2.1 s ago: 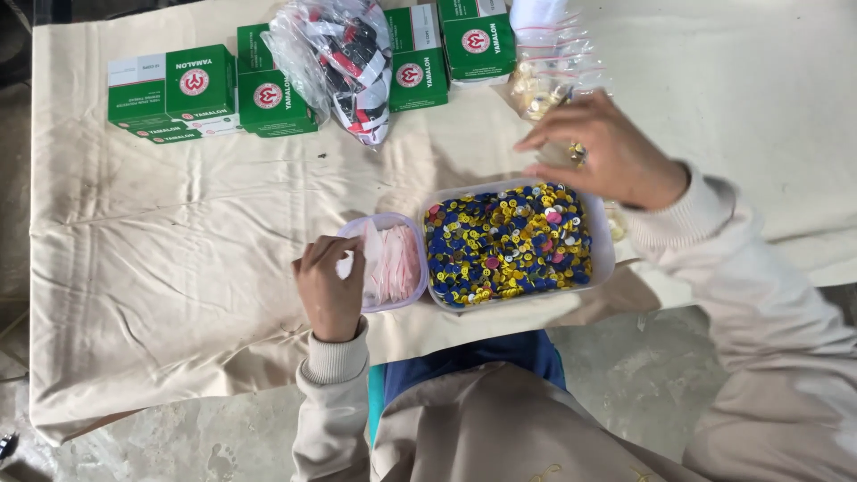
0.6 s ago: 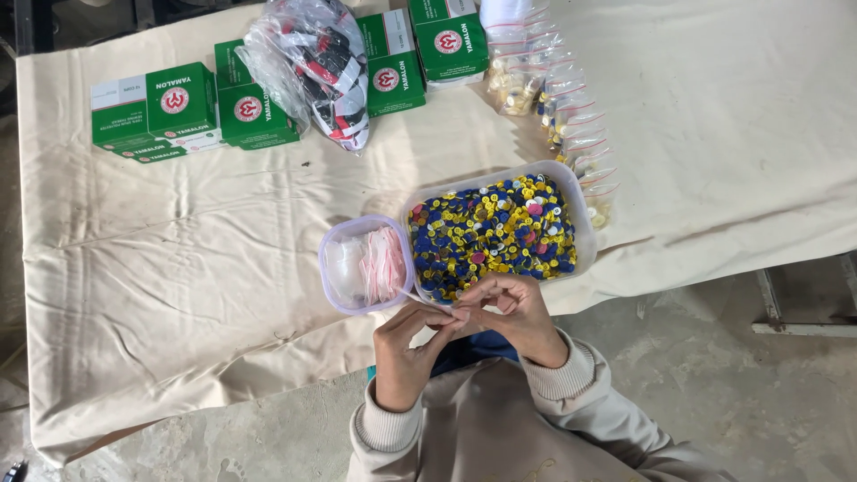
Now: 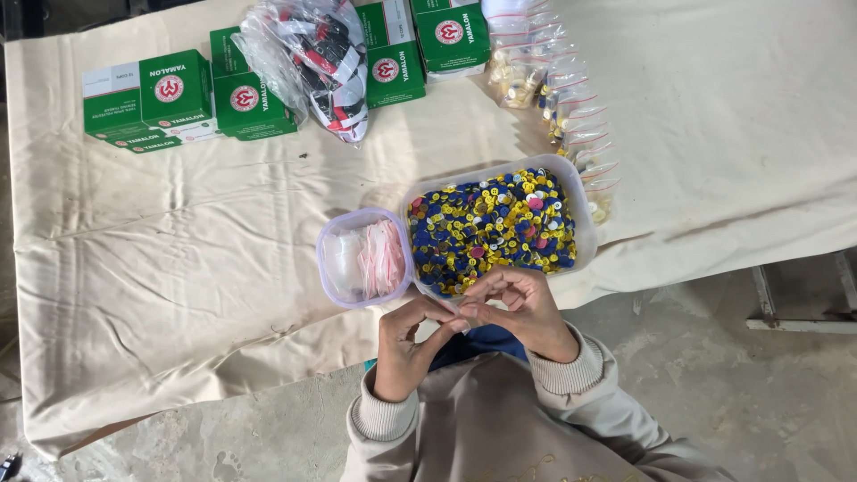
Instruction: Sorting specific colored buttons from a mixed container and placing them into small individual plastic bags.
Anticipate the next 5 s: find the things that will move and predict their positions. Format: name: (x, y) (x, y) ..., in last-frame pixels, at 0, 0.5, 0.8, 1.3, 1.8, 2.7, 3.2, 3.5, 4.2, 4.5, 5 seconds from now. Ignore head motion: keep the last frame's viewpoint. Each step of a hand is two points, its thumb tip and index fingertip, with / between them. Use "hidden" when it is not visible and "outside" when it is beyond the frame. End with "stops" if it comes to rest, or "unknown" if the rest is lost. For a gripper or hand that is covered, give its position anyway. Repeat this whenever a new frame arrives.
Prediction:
small clear zip bag: (439, 300) (442, 292) (445, 274) (424, 290) (429, 294) (394, 291) (388, 297) (391, 297) (403, 292) (418, 289) (419, 289)
grayish white button: hidden hidden hidden hidden hidden hidden hidden hidden (449, 260) (464, 246) hidden
left hand: (463, 323)/(458, 319) (465, 321)/(460, 320) (450, 300)/(448, 309) (461, 306)/(458, 315) (386, 301)/(367, 289) (420, 299)/(380, 275) (415, 303)/(374, 275) (416, 304)/(377, 276) (425, 303)/(388, 274) (439, 298)/(406, 268) (439, 301)/(407, 270)
right hand: (465, 312)/(469, 296) (464, 305)/(472, 294) (461, 298)/(457, 294) (458, 295)/(455, 291) (461, 309)/(462, 290) (465, 244)/(454, 237) (440, 275)/(441, 273) (467, 253)/(462, 248) (447, 261)/(444, 258) (465, 243)/(457, 242) (461, 257)/(454, 251)

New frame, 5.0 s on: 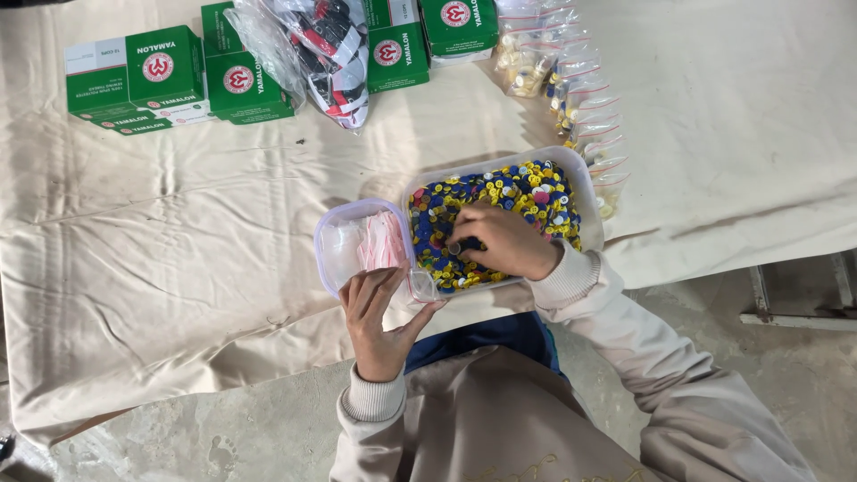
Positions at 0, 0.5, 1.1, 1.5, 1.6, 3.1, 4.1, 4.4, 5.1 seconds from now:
small clear zip bag: (419, 285) (425, 281) (419, 274) (433, 259) (436, 258) (440, 273) (400, 286) stops
white round button: hidden (457, 249) (435, 284) (455, 266) (456, 261) hidden hidden hidden hidden
left hand: (439, 298)/(407, 266) (447, 293)/(412, 260) (438, 278)/(407, 255) (457, 260)/(427, 236) (459, 260)/(430, 235) (466, 281)/(427, 250) (429, 293)/(384, 266) (427, 293)/(388, 266) (424, 300)/(389, 262)
right hand: (462, 251)/(455, 245) (463, 264)/(452, 244) (469, 250)/(463, 249) (454, 266)/(451, 257) (456, 263)/(453, 255) (467, 242)/(466, 231) (460, 251)/(456, 250) (463, 236)/(461, 234) (478, 239)/(477, 235)

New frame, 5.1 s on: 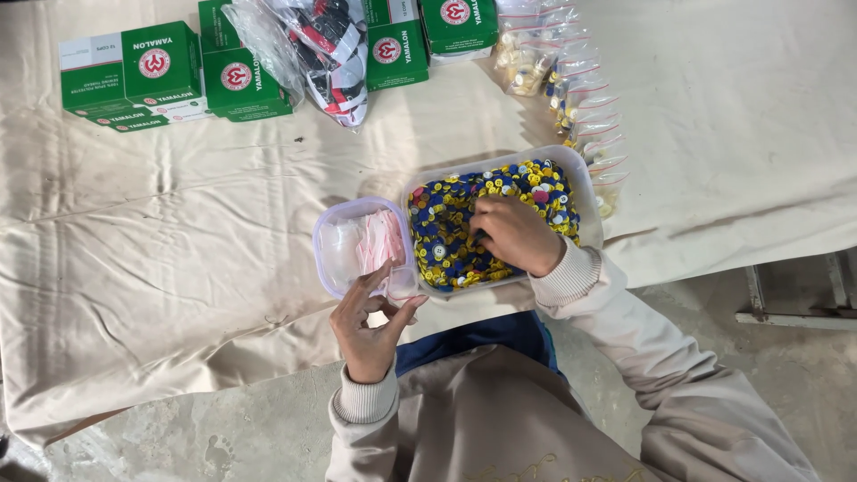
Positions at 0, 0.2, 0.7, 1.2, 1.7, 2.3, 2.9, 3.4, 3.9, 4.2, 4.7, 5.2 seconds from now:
small clear zip bag: (400, 284) (402, 285) (403, 284) (422, 274) (404, 282) (406, 281) (413, 280) (411, 278) (397, 282) stops
left hand: (423, 299)/(388, 261) (426, 298)/(389, 261) (427, 300)/(388, 262) (440, 286)/(407, 255) (425, 294)/(387, 262) (429, 294)/(390, 262) (434, 293)/(398, 261) (434, 290)/(396, 257) (422, 293)/(381, 258) stops
right hand: (477, 239)/(476, 234) (468, 233)/(465, 229) (452, 244)/(456, 246) (439, 267)/(435, 264) (439, 240)/(450, 246) (446, 221)/(446, 225) (455, 231)/(453, 233) (442, 236)/(435, 240) (448, 232)/(447, 232) (469, 223)/(471, 220) (450, 230)/(419, 219) (504, 232)/(491, 242)

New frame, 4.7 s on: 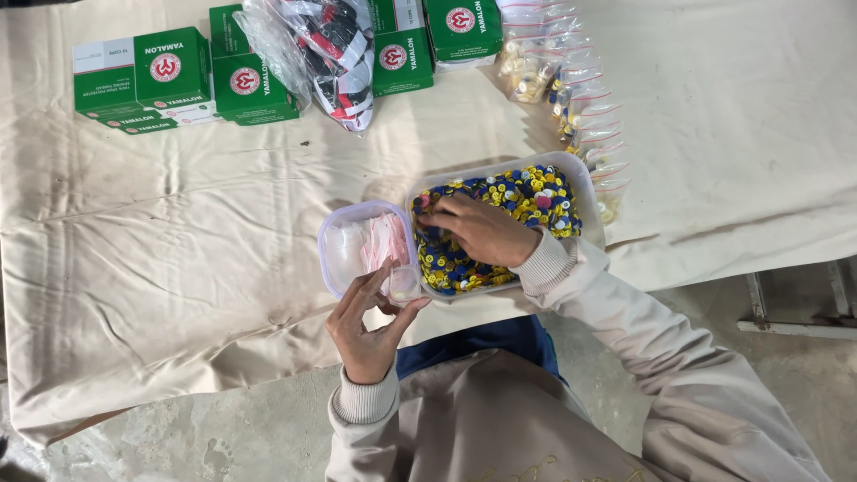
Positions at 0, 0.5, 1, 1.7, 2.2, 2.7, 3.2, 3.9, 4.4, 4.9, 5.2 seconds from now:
small clear zip bag: (402, 284) (402, 285) (411, 284) (413, 283) (416, 282) (432, 277) (412, 284) stops
left hand: (426, 296)/(387, 262) (426, 297)/(387, 263) (435, 297)/(397, 263) (435, 295)/(400, 261) (437, 293)/(403, 261) (450, 289)/(419, 256) (432, 295)/(398, 260) (432, 293)/(395, 261) stops
right hand: (454, 234)/(423, 223) (507, 237)/(494, 247) (463, 238)/(461, 230) (463, 243)/(465, 240) (453, 230)/(458, 229) (447, 269)/(447, 264) (473, 244)/(471, 243) (488, 220)/(482, 214) (435, 292)/(431, 281) (466, 239)/(465, 239) (451, 259)/(456, 255)

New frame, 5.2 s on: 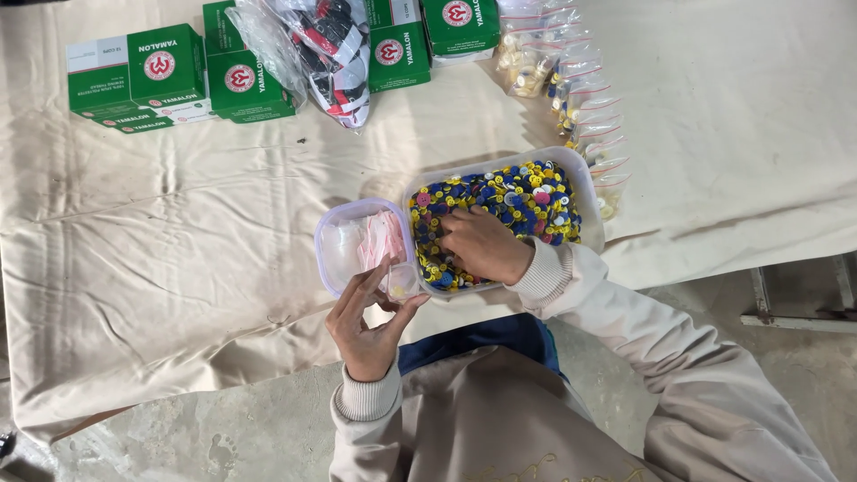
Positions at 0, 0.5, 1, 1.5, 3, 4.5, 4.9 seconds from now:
small clear zip bag: (402, 280) (404, 279) (408, 280) (425, 279) (406, 280) stops
left hand: (426, 292)/(385, 259) (429, 292)/(389, 259) (431, 292)/(393, 257) (445, 292)/(412, 258) (428, 291)/(392, 258) (430, 291)/(392, 259) (423, 291)/(385, 257)
right hand: (449, 256)/(454, 252) (457, 255)/(463, 252) (452, 257)/(460, 258) (445, 273)/(447, 273) (434, 283)/(431, 276) (432, 268)/(433, 254) (459, 269)/(460, 270)

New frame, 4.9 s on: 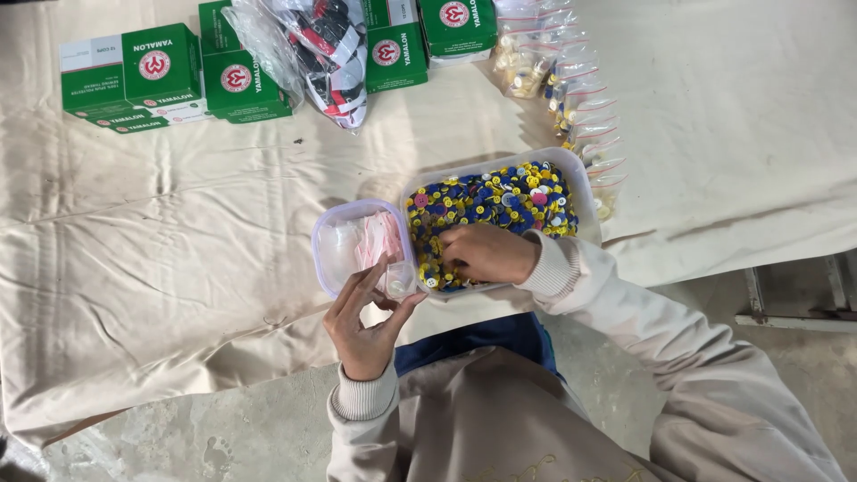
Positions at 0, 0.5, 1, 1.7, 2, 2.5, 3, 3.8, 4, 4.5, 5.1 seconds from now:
right hand: (456, 269)/(457, 270) (451, 248)/(446, 249) (420, 251)/(431, 250) (422, 251)/(433, 249) (426, 250)/(426, 251) (426, 234)/(432, 231) (433, 234)/(441, 232) (434, 248)/(434, 251) (423, 258)/(428, 257) (435, 237)/(439, 239) (425, 253)/(419, 248)

